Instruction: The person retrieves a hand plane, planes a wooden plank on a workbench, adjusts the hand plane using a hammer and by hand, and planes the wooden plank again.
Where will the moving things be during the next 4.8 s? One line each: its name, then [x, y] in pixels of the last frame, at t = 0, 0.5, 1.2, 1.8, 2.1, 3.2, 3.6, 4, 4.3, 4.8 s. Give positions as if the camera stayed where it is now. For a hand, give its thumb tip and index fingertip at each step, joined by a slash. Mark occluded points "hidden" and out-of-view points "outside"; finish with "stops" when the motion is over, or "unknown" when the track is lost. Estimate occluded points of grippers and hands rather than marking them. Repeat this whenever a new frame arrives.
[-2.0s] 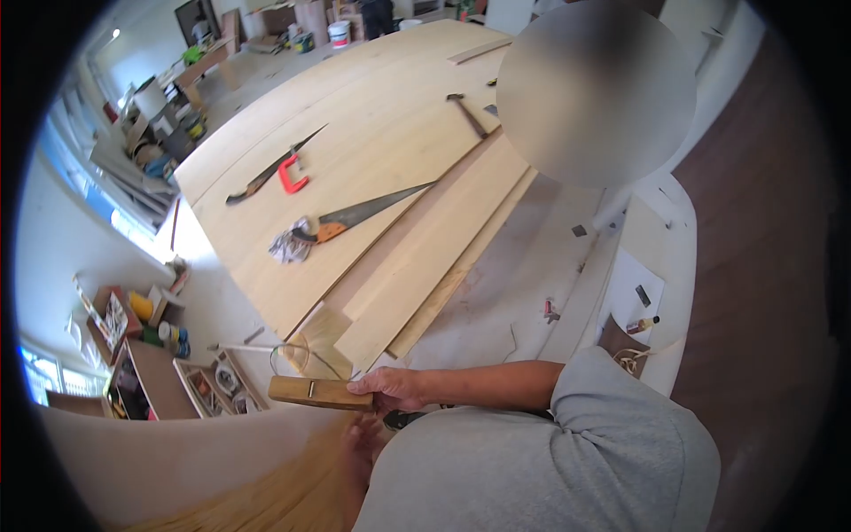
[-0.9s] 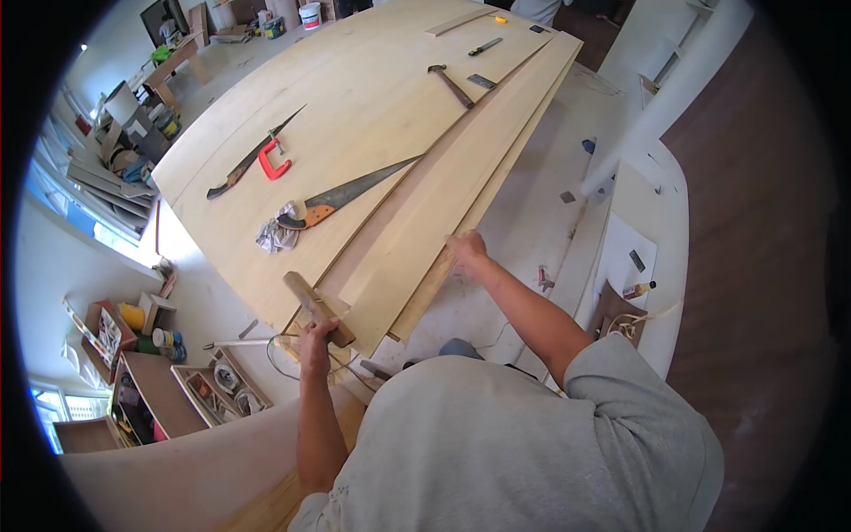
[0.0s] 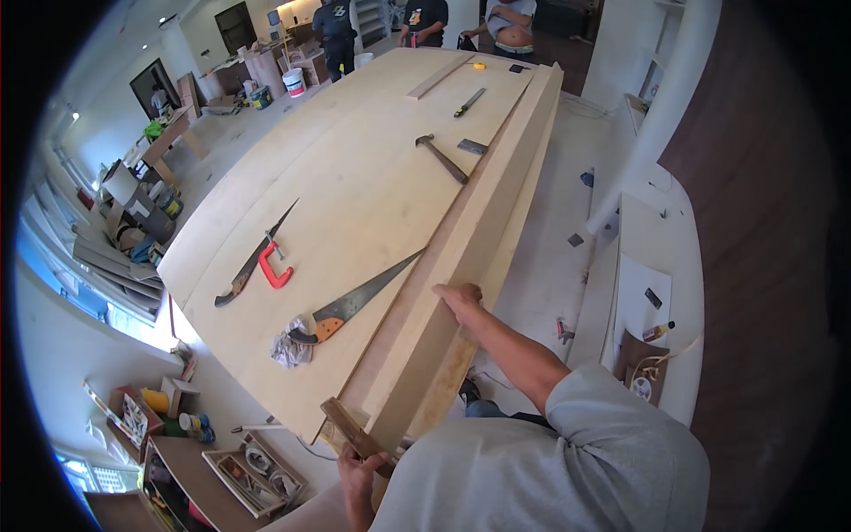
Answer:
wooden hand plane: [356, 436] [355, 404] [327, 434] [397, 427] [387, 428] [383, 352] [386, 364] [377, 378] [364, 391] [408, 413]
long wooden plank: [479, 233] [483, 226] [504, 275] [616, 262] [587, 265] [493, 230] [485, 227] [467, 256] [468, 252] [476, 247]
left hand: [382, 457]/[372, 445] [377, 427]/[376, 417] [348, 449]/[354, 441] [402, 450]/[403, 444] [401, 461]/[398, 442] [387, 387]/[388, 365] [393, 398]/[387, 375] [387, 414]/[365, 388] [380, 425]/[352, 403] [381, 436]/[383, 413]
right hand: [434, 287]/[473, 292] [491, 245]/[477, 256] [552, 215]/[529, 212] [631, 173]/[609, 172] [619, 167]/[596, 170] [466, 285]/[446, 294] [427, 302]/[458, 292] [445, 308]/[450, 309] [459, 278]/[462, 280] [458, 264]/[469, 267]

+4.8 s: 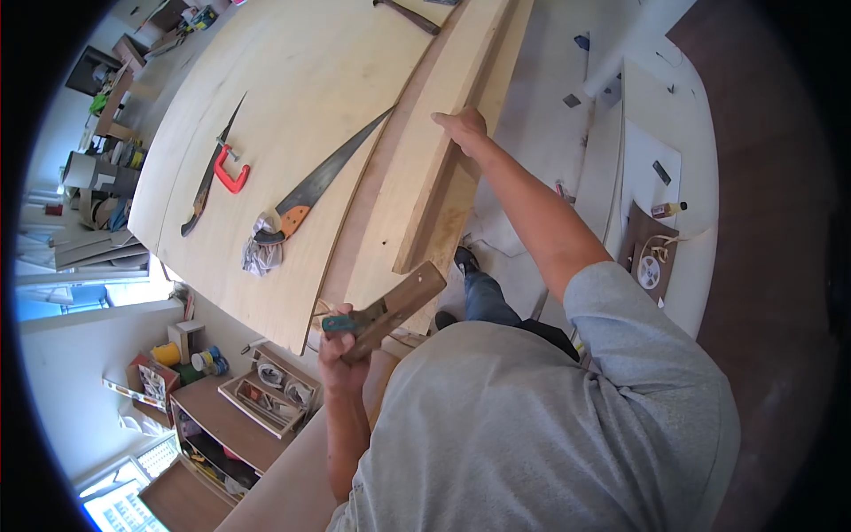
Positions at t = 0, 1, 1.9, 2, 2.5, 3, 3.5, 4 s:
wooden hand plane: [386, 311] [394, 199] [394, 261] [412, 189] [402, 252] [406, 236] [416, 196] [393, 247]
long wooden plank: [452, 93] [454, 82] [444, 123] stops
left hand: [355, 347]/[356, 315] [389, 236]/[374, 219] [396, 284]/[390, 274] [412, 224]/[407, 216] [402, 273]/[396, 263] [404, 259]/[400, 248] [417, 223]/[414, 212] [393, 275]/[391, 266]
right hand: [433, 118]/[448, 121] [451, 99]/[457, 105] [455, 99]/[461, 103] [453, 100]/[460, 103] [457, 99]/[463, 105] [453, 100]/[458, 106] [454, 99]/[459, 103] [455, 90]/[460, 96]

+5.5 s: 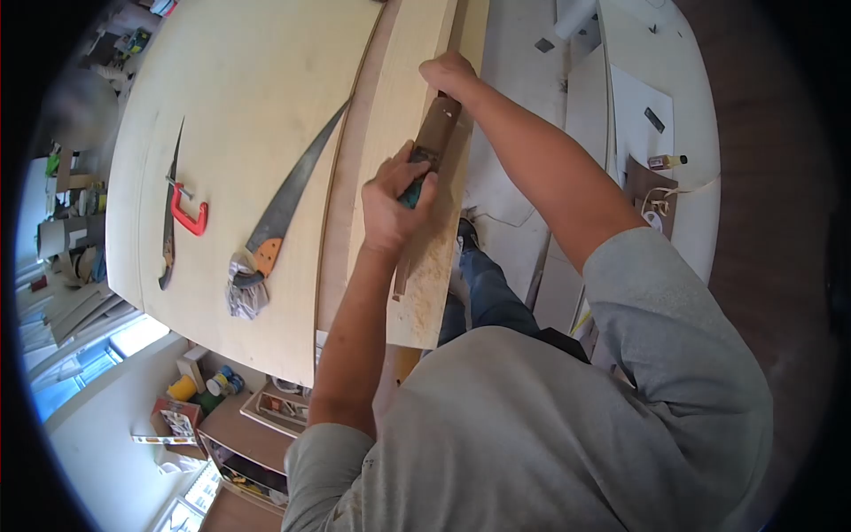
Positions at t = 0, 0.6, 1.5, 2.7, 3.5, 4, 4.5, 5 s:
wooden hand plane: [428, 146] [394, 296] [401, 260] [399, 216] [432, 98] [424, 133] outside [441, 70]
long wooden plank: [432, 53] [422, 93] [420, 109] [420, 91] [446, 16] [444, 34] [433, 42] [441, 47]
left hand: [430, 178]/[424, 166] [404, 315]/[395, 304] [405, 294]/[398, 281] [408, 248]/[403, 237] [435, 125]/[428, 112] [430, 151]/[420, 138] outside [442, 87]/[436, 83]
right hand: [423, 70]/[433, 76] [432, 24]/[440, 30] [438, 21]/[442, 28] [436, 23]/[441, 28] [428, 174]/[460, 139] [398, 258]/[436, 207] stops

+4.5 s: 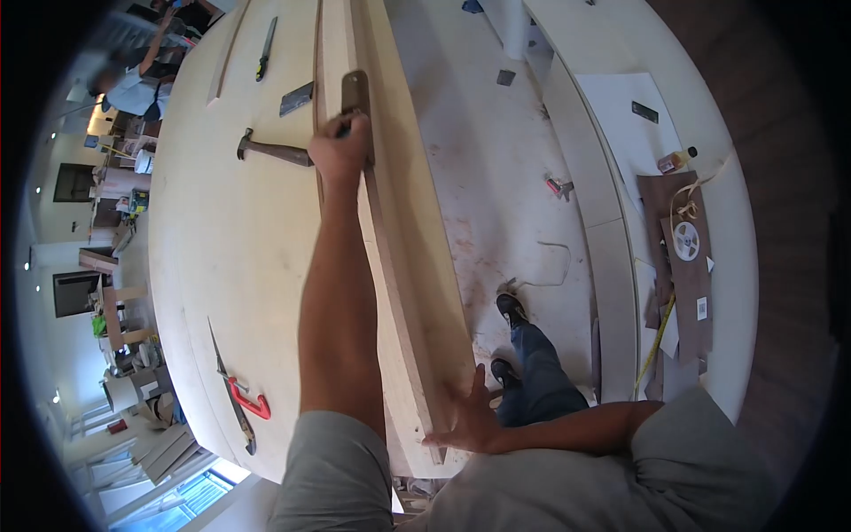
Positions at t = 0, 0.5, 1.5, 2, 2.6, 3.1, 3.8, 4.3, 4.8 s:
wooden hand plane: [354, 114] [386, 282] [363, 181] [355, 126] [363, 151] [392, 433] [401, 444] stops
long wooden plank: [376, 206] [386, 209] [387, 227] [381, 203] [385, 220] [361, 249] [361, 285] outside hidden
left hand: [360, 121]/[354, 120] [395, 306]/[389, 299] [369, 205]/[366, 205] [358, 129]/[351, 126] [367, 163]/[361, 162] [408, 448]/[399, 443] [423, 457]/[411, 453] [423, 456]/[408, 448] [421, 452]/[406, 445]
right hand: [428, 444]/[449, 380] [431, 445]/[451, 380] [431, 444]/[450, 379] [429, 444]/[455, 378] [431, 443]/[454, 377] [440, 469]/[437, 414] [450, 458]/[451, 440] outside unknown

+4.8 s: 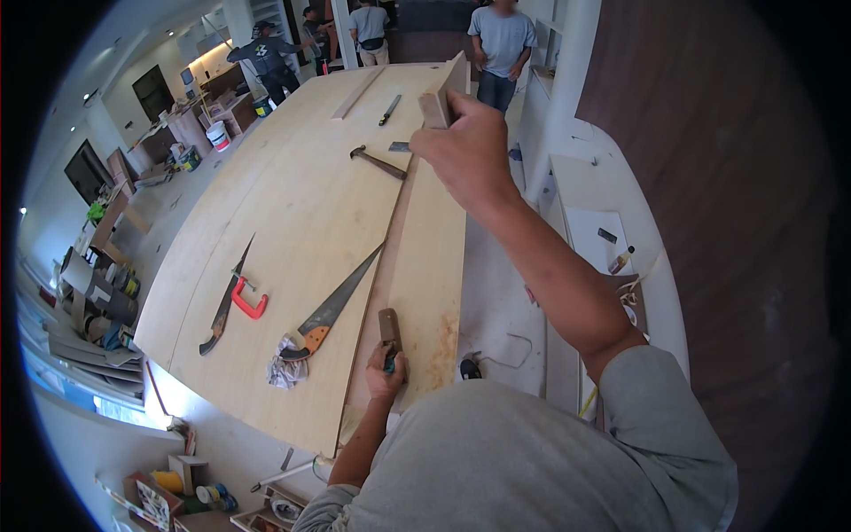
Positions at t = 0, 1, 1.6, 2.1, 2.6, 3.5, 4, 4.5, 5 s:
wooden hand plane: [390, 338] [390, 332] [392, 335] [417, 294] [430, 323] [433, 324] [436, 293] [441, 258] [442, 271]
long wooden plank: [448, 88] [438, 139] [440, 222] [440, 231] [445, 241] [445, 234] [446, 230] stops
left hand: [400, 355]/[390, 345] [405, 353]/[378, 333] [384, 344]/[382, 333] [423, 309]/[405, 294] [431, 347]/[419, 323] [439, 339]/[428, 315] [440, 313]/[428, 292] [442, 279]/[429, 264] [443, 293]/[430, 276]
right hand: [421, 138]/[429, 122] [407, 212]/[428, 163] [417, 338]/[441, 306] [413, 339]/[427, 310] [421, 334]/[438, 307] [427, 319]/[440, 298] [425, 315]/[438, 292] [429, 315]/[445, 291] [426, 316]/[437, 293]

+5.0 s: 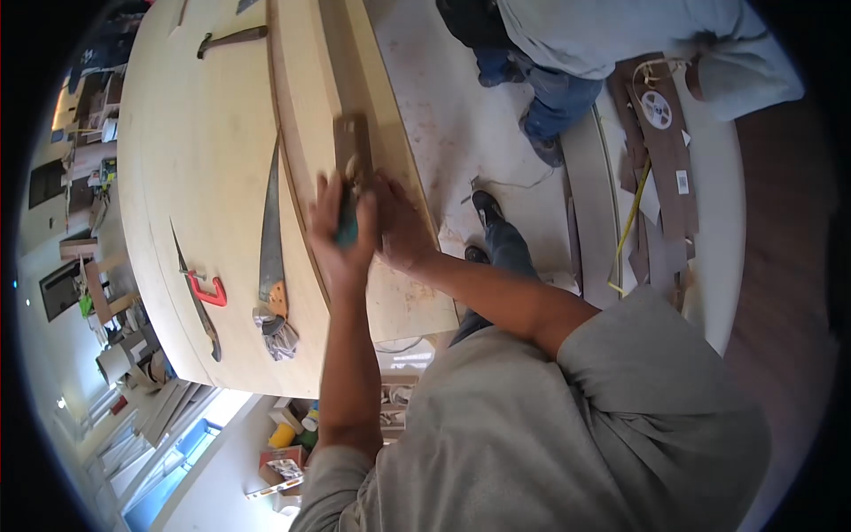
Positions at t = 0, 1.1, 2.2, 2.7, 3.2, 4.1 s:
wooden hand plane: [352, 170] [355, 225] [284, 101] [354, 296] stops
long wooden plank: [335, 73] [335, 77] [326, 57] [203, 11] hidden hidden
left hand: [368, 210]/[339, 186] [372, 241]/[340, 217] [298, 113]/[274, 108] [380, 316]/[350, 304] [378, 309]/[348, 299] [377, 309]/[346, 300]
right hand: [373, 224]/[371, 184] [374, 230]/[373, 181] [370, 229]/[378, 176] [303, 238]/[298, 164] unknown

